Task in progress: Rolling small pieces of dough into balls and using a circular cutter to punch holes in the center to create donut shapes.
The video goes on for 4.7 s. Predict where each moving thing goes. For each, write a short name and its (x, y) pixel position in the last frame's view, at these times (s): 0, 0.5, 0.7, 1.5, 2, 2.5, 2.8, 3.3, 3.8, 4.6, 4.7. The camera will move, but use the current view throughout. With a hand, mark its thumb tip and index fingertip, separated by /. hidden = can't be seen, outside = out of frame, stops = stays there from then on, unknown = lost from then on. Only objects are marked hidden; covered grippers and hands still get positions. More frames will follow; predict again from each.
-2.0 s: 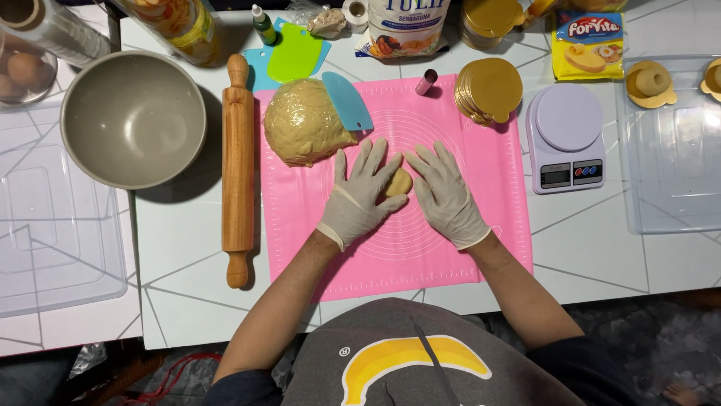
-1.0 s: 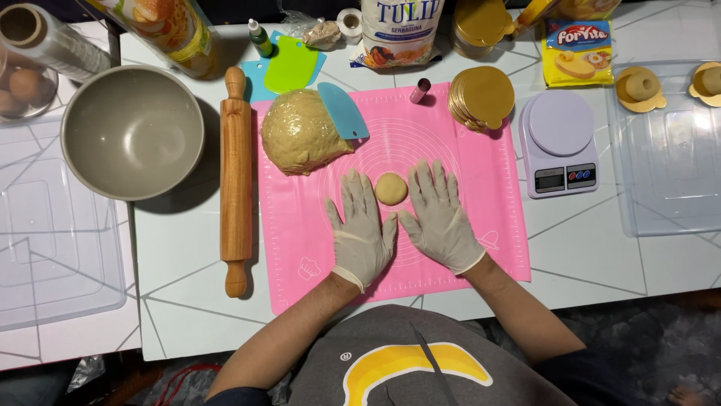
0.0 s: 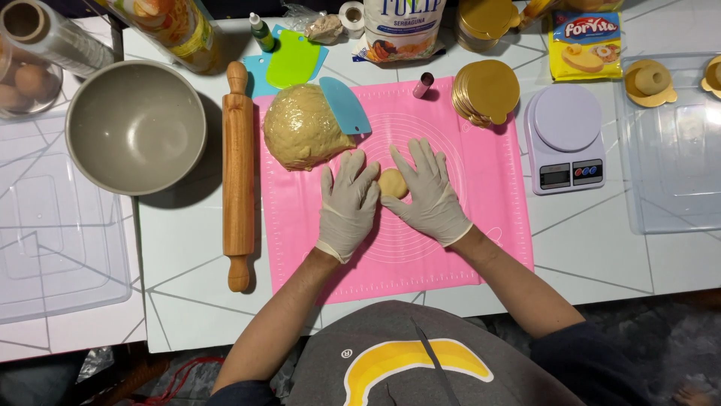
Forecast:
left hand: (378, 181)/(379, 162) (380, 191)/(372, 158) (397, 206)/(390, 165) (424, 217)/(412, 170) (409, 215)/(397, 167) (397, 222)/(372, 158) (393, 221)/(376, 160) (393, 218)/(371, 161) (398, 211)/(371, 171) (383, 202)/(369, 165) (385, 207)/(364, 165)
right hand: (377, 201)/(391, 147) (390, 202)/(395, 155) (399, 199)/(399, 163) (441, 169)/(427, 154) (449, 173)/(427, 159) (385, 215)/(382, 178) (378, 229)/(379, 184) (380, 208)/(375, 171) (401, 203)/(406, 161) (404, 202)/(395, 171) (397, 202)/(389, 167)

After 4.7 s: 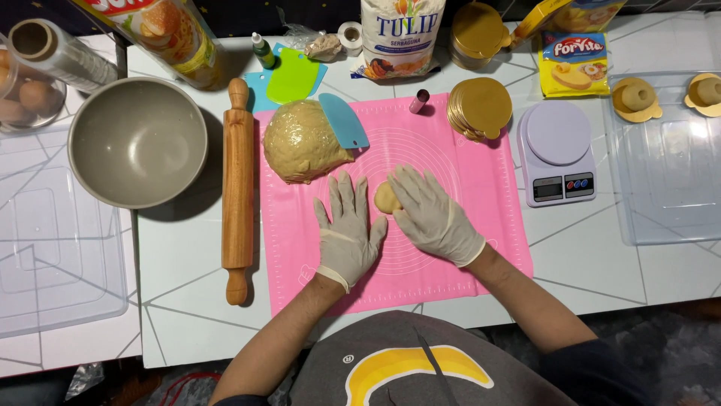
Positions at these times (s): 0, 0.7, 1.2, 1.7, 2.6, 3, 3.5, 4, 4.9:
left hand: (383, 220)/(362, 180) (394, 220)/(385, 170) (406, 229)/(404, 184) (423, 238)/(413, 186) (392, 219)/(376, 169) (401, 229)/(393, 182) (395, 225)/(370, 188) (406, 218)/(392, 166) (412, 225)/(404, 183)
right hand: (394, 215)/(387, 181) (391, 216)/(394, 172) (408, 196)/(409, 163) (422, 183)/(414, 160) (407, 205)/(392, 176) (410, 209)/(400, 176) (399, 219)/(403, 180) (425, 188)/(423, 161) (417, 103)/(415, 70)

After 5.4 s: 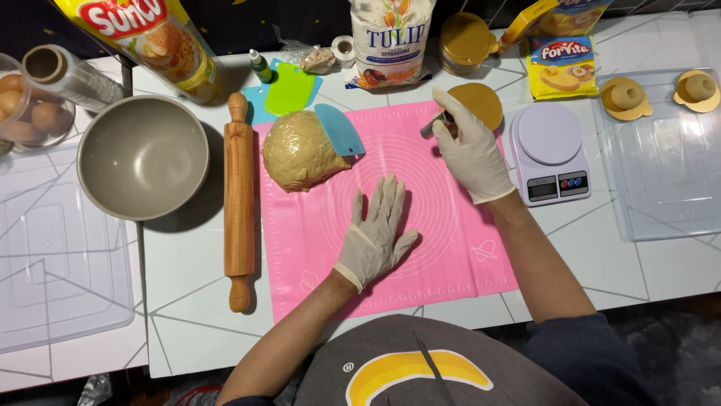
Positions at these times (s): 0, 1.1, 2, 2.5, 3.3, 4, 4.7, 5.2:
small metal tube cutter: (435, 126) (399, 193) (392, 200) (413, 189) (448, 171) (392, 201) (383, 201) hidden
left hand: (418, 233)/(403, 186) (390, 225)/(369, 176) (369, 216)/(372, 175) (422, 212)/(418, 165) (446, 193)/(445, 151) (386, 217)/(375, 174) (392, 223)/(377, 175) (389, 225)/(372, 173)
right hand: (435, 128)/(433, 92) (389, 201)/(389, 176) (389, 210)/(387, 183) (431, 180)/(418, 163) (458, 156)/(449, 134) (394, 216)/(385, 196) (393, 211)/(385, 203) (389, 215)/(393, 204)

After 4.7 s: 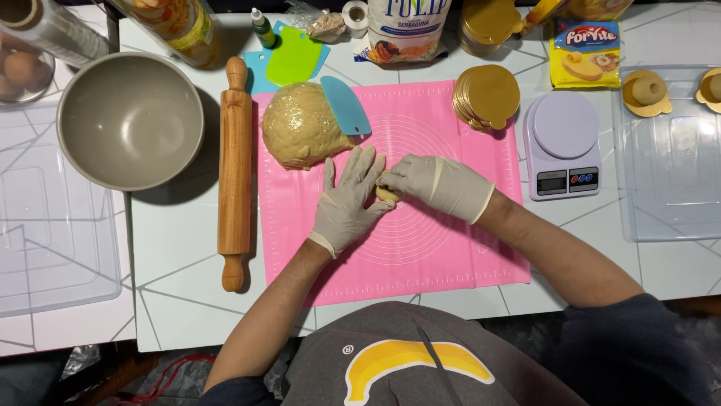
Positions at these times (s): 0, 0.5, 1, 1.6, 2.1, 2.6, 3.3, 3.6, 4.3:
small metal tube cutter: (388, 184) hidden hidden hidden (397, 185) (405, 148) (410, 145) (427, 112) (416, 104)
blue curved dough scraper: (346, 107) (346, 107) (346, 107) (346, 107) (346, 107) (346, 107) (346, 107) (346, 107) (362, 104)
tiny dough plug: hidden hidden hidden hidden hidden (382, 150) (353, 150) (338, 143) hidden
left hand: (395, 207)/(383, 156) (392, 209)/(377, 154) (380, 232)/(373, 159) (392, 213)/(380, 155) (401, 207)/(397, 157) (389, 177)/(377, 145) (345, 152)/(342, 134) (339, 147)/(337, 132) (343, 146)/(344, 122)
right hand: (397, 195)/(390, 186) (393, 199)/(398, 188) (392, 200)/(403, 191) (392, 202)/(397, 193) (398, 199)/(400, 185) (403, 159)/(404, 135) (411, 144)/(412, 127) (426, 115)/(426, 94) (413, 110)/(413, 87)

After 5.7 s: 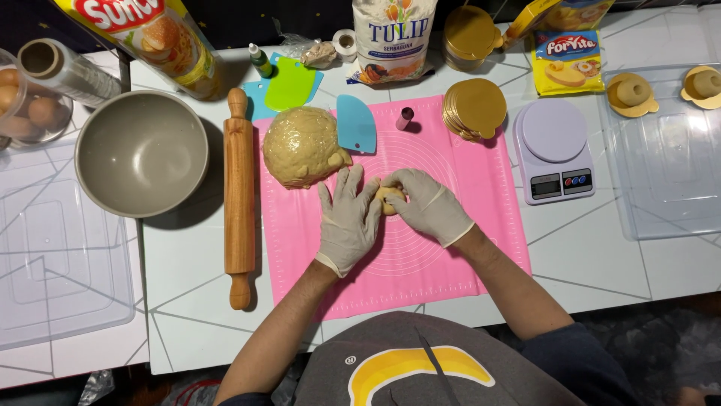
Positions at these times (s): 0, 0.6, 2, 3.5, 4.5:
small dough piece shaped into a donut: (390, 200) (392, 199) (384, 195) (375, 188) (378, 196)
left hand: (378, 202)/(379, 181) (374, 190)/(391, 185) (382, 196)/(379, 182) (357, 192)/(369, 167) (360, 186)/(379, 167)
right hand: (386, 201)/(385, 182) (393, 195)/(385, 183) (380, 204)/(381, 177) (385, 201)/(378, 185) (372, 213)/(373, 190)

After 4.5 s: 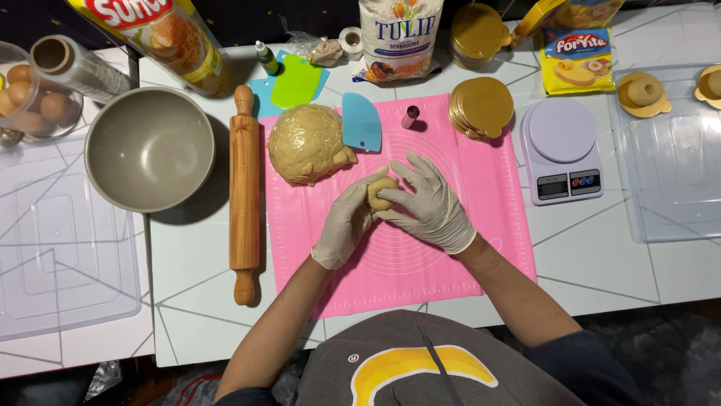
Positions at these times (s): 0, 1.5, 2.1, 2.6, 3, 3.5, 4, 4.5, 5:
small dough piece shaped into a donut: (382, 194) (369, 196) (371, 199) (374, 202) (381, 194) (383, 196) (381, 196) (375, 192) (366, 186)
left hand: (364, 183)/(384, 166) (376, 202)/(364, 162) (376, 198)/(370, 175) (379, 197)/(375, 176) (363, 188)/(374, 167) (386, 198)/(381, 167) (366, 184)/(378, 170) (366, 183)/(375, 166) (367, 184)/(365, 160)
right hand: (376, 211)/(377, 188) (382, 202)/(381, 187) (381, 203)/(379, 184) (383, 200)/(379, 177) (387, 203)/(383, 185) (379, 211)/(376, 193) (374, 213)/(379, 174) (412, 174)/(414, 145) (452, 126)/(504, 72)

